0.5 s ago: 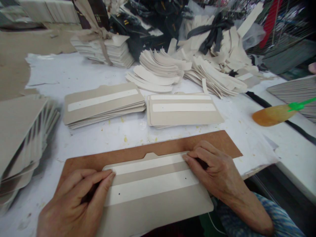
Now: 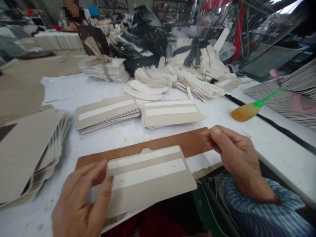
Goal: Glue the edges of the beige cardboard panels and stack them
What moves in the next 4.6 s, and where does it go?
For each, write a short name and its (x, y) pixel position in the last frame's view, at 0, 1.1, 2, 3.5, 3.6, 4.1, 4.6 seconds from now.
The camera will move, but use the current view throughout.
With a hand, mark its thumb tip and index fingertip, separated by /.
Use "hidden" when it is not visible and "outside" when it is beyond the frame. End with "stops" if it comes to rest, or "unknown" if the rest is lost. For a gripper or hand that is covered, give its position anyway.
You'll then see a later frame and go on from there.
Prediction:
beige cardboard panel: hidden (149, 183) (172, 111) (168, 119) stops
beige cardboard panel: (107, 111) (107, 111) (107, 111) (107, 111) (103, 115) (100, 110) (109, 141)
narrow white strip: (144, 157) (146, 159) (168, 101) (164, 108) stops
right hand: (208, 131)/(201, 139) (186, 169)/(180, 156) (192, 109)/(191, 102) (113, 120)/(118, 122) (113, 118)/(118, 121) (106, 111)/(112, 115) (142, 150)/(137, 152)

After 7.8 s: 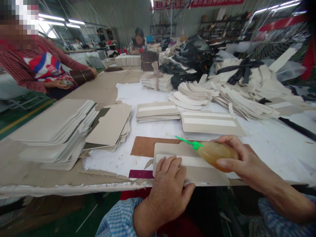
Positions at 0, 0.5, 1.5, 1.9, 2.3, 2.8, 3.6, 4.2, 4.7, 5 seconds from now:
glue bottle with green nozzle: (215, 154) (191, 142) (176, 135) (175, 134) (176, 132) (181, 131) (193, 130) (208, 132) (233, 136) (250, 139)
left hand: (192, 183)/(187, 171) (185, 170)/(178, 158) (185, 170)/(178, 158) (185, 170)/(178, 159) (184, 170)/(177, 159) (184, 169)/(178, 158) (182, 168)/(177, 156) (181, 168)/(177, 156) stops
right hand: (213, 155)/(216, 142) (185, 149)/(191, 136) (174, 140)/(176, 133) (172, 139)/(174, 132) (173, 138)/(175, 131) (179, 137)/(180, 130) (190, 137)/(191, 130) (204, 138)/(207, 131) (226, 139)/(230, 135) (239, 142)/(244, 137)

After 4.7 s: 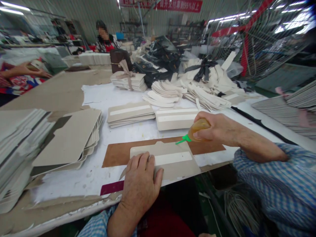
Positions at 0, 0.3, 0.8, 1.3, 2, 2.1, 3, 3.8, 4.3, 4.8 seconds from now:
glue bottle with green nozzle: (198, 130) (211, 130) (199, 132) (203, 128) (260, 113) (260, 112) (246, 125) stops
narrow white strip: (198, 103) (198, 103) (198, 103) (198, 103) (198, 103) (198, 103) (202, 113) (170, 163) (172, 166) (176, 174)
right hand: (193, 134)/(196, 129) (204, 134)/(207, 130) (193, 137)/(197, 131) (201, 126)/(199, 122) (259, 114)/(262, 111) (259, 113)/(263, 110) (212, 123)/(205, 122) (210, 158)/(199, 162) (199, 158)/(199, 174) (203, 160)/(199, 167)

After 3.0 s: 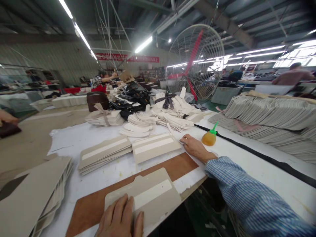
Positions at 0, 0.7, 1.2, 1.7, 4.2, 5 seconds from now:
narrow white strip: (175, 136) (147, 204) (149, 206) (153, 216) (139, 184) (138, 183)
left hand: (136, 214)/(131, 199) (115, 217)/(123, 199) (116, 226)/(118, 219) outside (110, 200)/(111, 197) (111, 203)/(111, 201)
right hand: (185, 144)/(180, 143) (177, 186)/(173, 193) (175, 187)/(180, 205) (176, 189)/(179, 196) unknown

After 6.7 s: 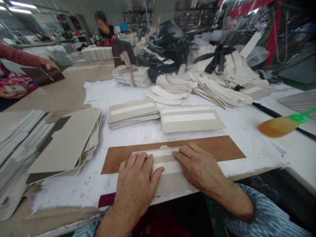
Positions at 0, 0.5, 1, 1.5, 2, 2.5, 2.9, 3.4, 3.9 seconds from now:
beige cardboard panel: (165, 171) (167, 172) (180, 165) (186, 119) (183, 117) (187, 116) (197, 119) stops
beige cardboard panel: (133, 110) (133, 110) (133, 110) (133, 110) (133, 110) (133, 110) (133, 110) (128, 113) (126, 111)
narrow white strip: (162, 153) (164, 153) (174, 143) (183, 110) (181, 109) (185, 109) (194, 109) stops
left hand: (158, 166)/(153, 158) (138, 183)/(130, 163) (143, 185)/(136, 155) (167, 131)/(158, 114) (163, 132)/(164, 123) (166, 148)/(161, 127) (143, 144)/(146, 136) (143, 147)/(147, 140) (138, 145)/(143, 142)
right hand: (182, 160)/(175, 159) (207, 168)/(198, 158) (216, 157)/(214, 143) (211, 116)/(213, 110) (198, 127)/(198, 118) (201, 128)/(202, 120) (159, 120)/(155, 119) (139, 118)/(140, 119) (136, 107)/(138, 110)

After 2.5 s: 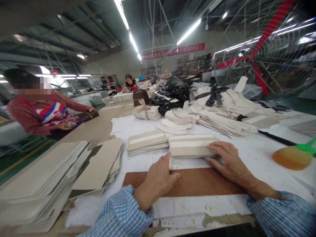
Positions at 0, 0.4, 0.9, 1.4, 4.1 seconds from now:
beige cardboard panel: (194, 145) (201, 147) stops
beige cardboard panel: (147, 140) (147, 140) (144, 141) (143, 140) (173, 196)
narrow white strip: (192, 138) (199, 138) stops
left hand: (176, 175)/(171, 155) (156, 169)/(158, 162) (156, 172)/(158, 166) (151, 169)/(155, 166) (177, 221)/(170, 228)
right hand: (208, 157)/(208, 148) (168, 148)/(165, 147) (152, 145)/(153, 146) (150, 137)/(151, 139) unknown

